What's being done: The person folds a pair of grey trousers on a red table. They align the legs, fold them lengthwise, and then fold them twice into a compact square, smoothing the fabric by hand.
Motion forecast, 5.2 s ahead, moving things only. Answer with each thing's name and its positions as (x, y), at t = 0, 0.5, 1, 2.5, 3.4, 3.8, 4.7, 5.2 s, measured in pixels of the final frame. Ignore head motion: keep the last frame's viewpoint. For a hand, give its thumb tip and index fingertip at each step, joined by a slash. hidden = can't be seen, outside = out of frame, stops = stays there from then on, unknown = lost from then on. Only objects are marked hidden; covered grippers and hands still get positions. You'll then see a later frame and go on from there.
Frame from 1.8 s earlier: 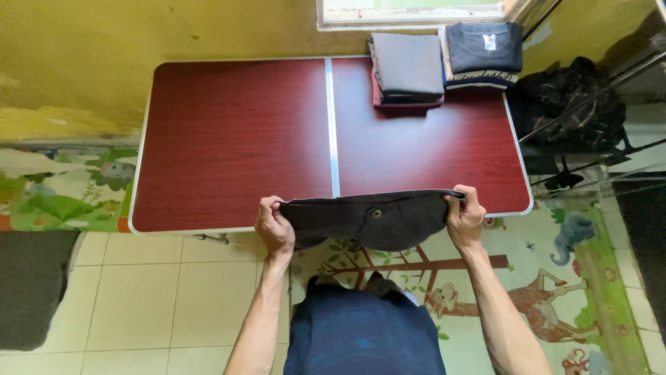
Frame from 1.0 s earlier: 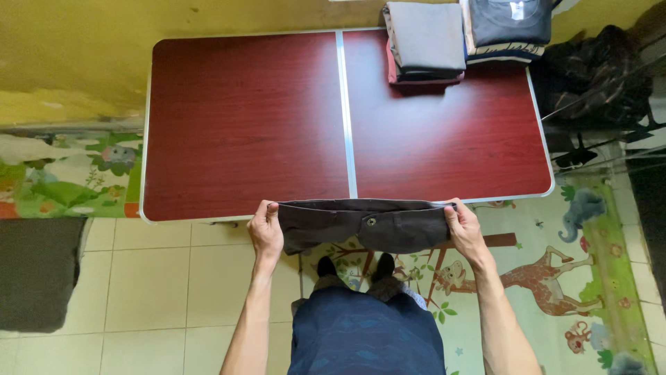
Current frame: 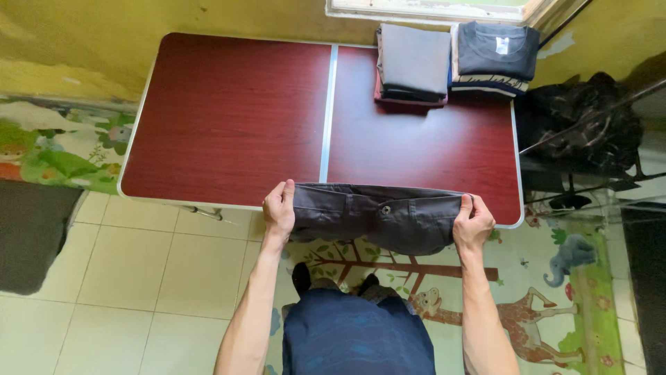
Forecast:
grey trousers: (375, 217) (376, 219) (373, 207) (357, 197) (341, 224) (342, 226) (352, 219) (351, 222)
left hand: (290, 179)/(287, 199) (289, 181)/(289, 193) (321, 184)/(326, 194) (357, 199)/(352, 186) (320, 196)/(323, 195) (292, 184)/(304, 192) (345, 205)/(334, 176) (346, 205)/(339, 196)
right hand: (467, 193)/(465, 195) (466, 195)/(463, 199) (439, 199)/(430, 203) (359, 213)/(360, 195) (377, 232)/(378, 216) (382, 209)/(392, 191) (381, 211)/(383, 202) (390, 195)/(390, 188)

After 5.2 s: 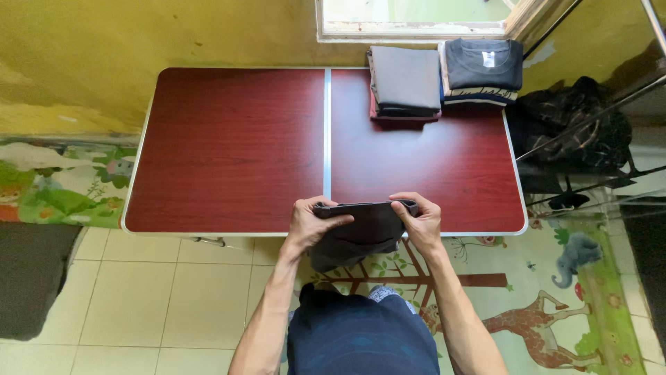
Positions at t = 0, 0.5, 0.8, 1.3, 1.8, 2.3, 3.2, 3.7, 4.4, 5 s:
grey trousers: (358, 234) (350, 217) (351, 217) (326, 220) (335, 224) (335, 231) (361, 239) (361, 232) (360, 234) (366, 231)
left hand: (351, 218)/(343, 210) (337, 198)/(332, 194) (336, 197)/(331, 194) (274, 195)/(266, 198) (285, 205)/(279, 203) (291, 205)/(285, 202) (353, 228)/(349, 219) (345, 219)/(339, 211) (341, 215)/(337, 205) (357, 224)/(353, 213)
right hand: (393, 204)/(392, 198) (399, 218)/(398, 215) (387, 226)/(382, 225) (403, 234)/(406, 215) (405, 242)/(405, 233) (406, 256)/(403, 251) (395, 230)/(394, 220) (401, 210)/(400, 199) (399, 211)/(391, 203) (401, 219)/(395, 191)

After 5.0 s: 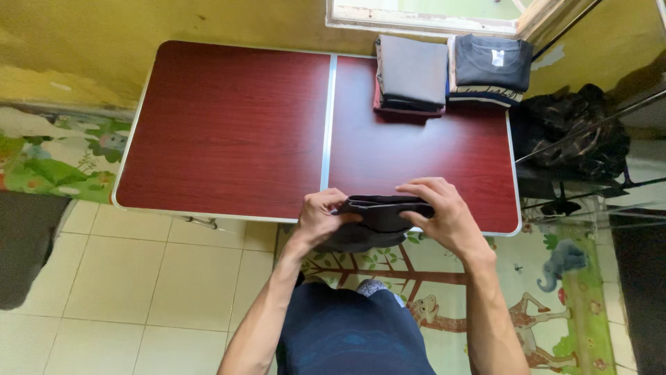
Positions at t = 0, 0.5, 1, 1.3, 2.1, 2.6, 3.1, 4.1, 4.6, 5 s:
grey trousers: (367, 224) (384, 224) (406, 222) (415, 229) (446, 235) (453, 241) (443, 240) (363, 235) (344, 204) (355, 182)
left hand: (359, 216)/(355, 205) (366, 219)/(359, 205) (384, 228)/(380, 218) (370, 235)/(379, 227) (376, 240)/(383, 224) (375, 240)/(373, 245) (350, 254)/(346, 247) (254, 215)/(245, 212) (231, 161)/(223, 153) (254, 145)/(248, 140)
right hand: (404, 215)/(401, 186) (402, 198)/(395, 195) (421, 196)/(409, 194) (431, 207)/(420, 201) (469, 212)/(463, 207) (493, 206)/(493, 201) (543, 177)/(547, 171) (513, 207)/(518, 206) (513, 189)/(518, 190) (495, 159)/(499, 162)

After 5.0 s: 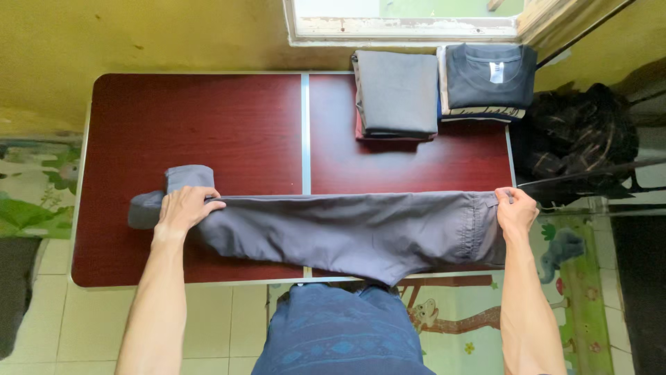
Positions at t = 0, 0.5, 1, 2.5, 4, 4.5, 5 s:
grey trousers: (343, 232) (343, 211) (339, 199) (332, 204) (331, 208) (327, 197) (325, 196)
left hand: (223, 205)/(216, 197) (237, 182)/(228, 182) (338, 183)/(338, 170) (326, 188)/(314, 181) (355, 195)/(340, 187) (318, 175)/(311, 175) (305, 186)/(302, 176)
right hand: (498, 190)/(503, 191) (489, 175)/(491, 172) (424, 177)/(425, 173) (462, 178)/(461, 172) (461, 181)/(461, 169) (463, 167)/(466, 166) (460, 163)/(476, 158)

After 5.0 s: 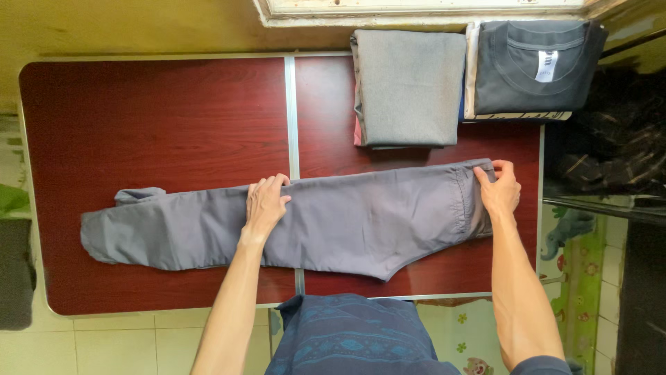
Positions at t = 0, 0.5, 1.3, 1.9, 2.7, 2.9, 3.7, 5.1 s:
grey trousers: (311, 223) (319, 227) (319, 227) (319, 227) (319, 227) (319, 227) (312, 239) (320, 237)
left hand: (289, 197)/(285, 185) (384, 209)/(396, 184) (338, 210)/(335, 183) (345, 224)/(347, 197) (287, 258)/(293, 241) (242, 251)/(249, 237) (179, 219)/(175, 196) (162, 220)/(149, 214)
right hand: (478, 170)/(499, 164) (376, 215)/(387, 189) (440, 195)/(450, 173) (419, 216)/(428, 194) (361, 227)/(377, 206) (320, 230)/(334, 207) (308, 233)/(333, 206) (310, 229)/(335, 204)

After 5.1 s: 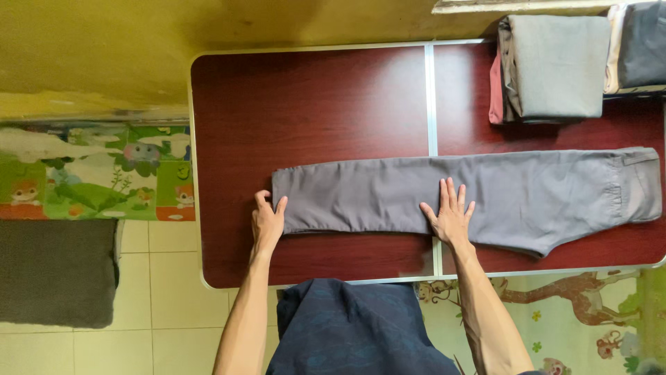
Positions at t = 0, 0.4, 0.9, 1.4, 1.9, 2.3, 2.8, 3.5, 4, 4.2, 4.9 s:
left hand: (285, 199)/(269, 195) (286, 211)/(268, 201) (297, 184)/(295, 163) (302, 183)/(296, 171) (291, 179)/(286, 172) (282, 170)/(273, 167) (339, 197)/(335, 171) (336, 202)/(323, 168) (385, 209)/(381, 180) (375, 208)/(365, 177) (449, 193)/(442, 166)
right hand: (421, 206)/(444, 181) (422, 205)/(445, 180) (413, 183)/(416, 159) (396, 174)/(397, 164) (413, 165)/(408, 160) (403, 160)/(402, 160) (349, 197)/(345, 178) (424, 187)/(437, 166) (425, 204)/(428, 180) (481, 205)/(492, 181) (510, 190)/(517, 164)

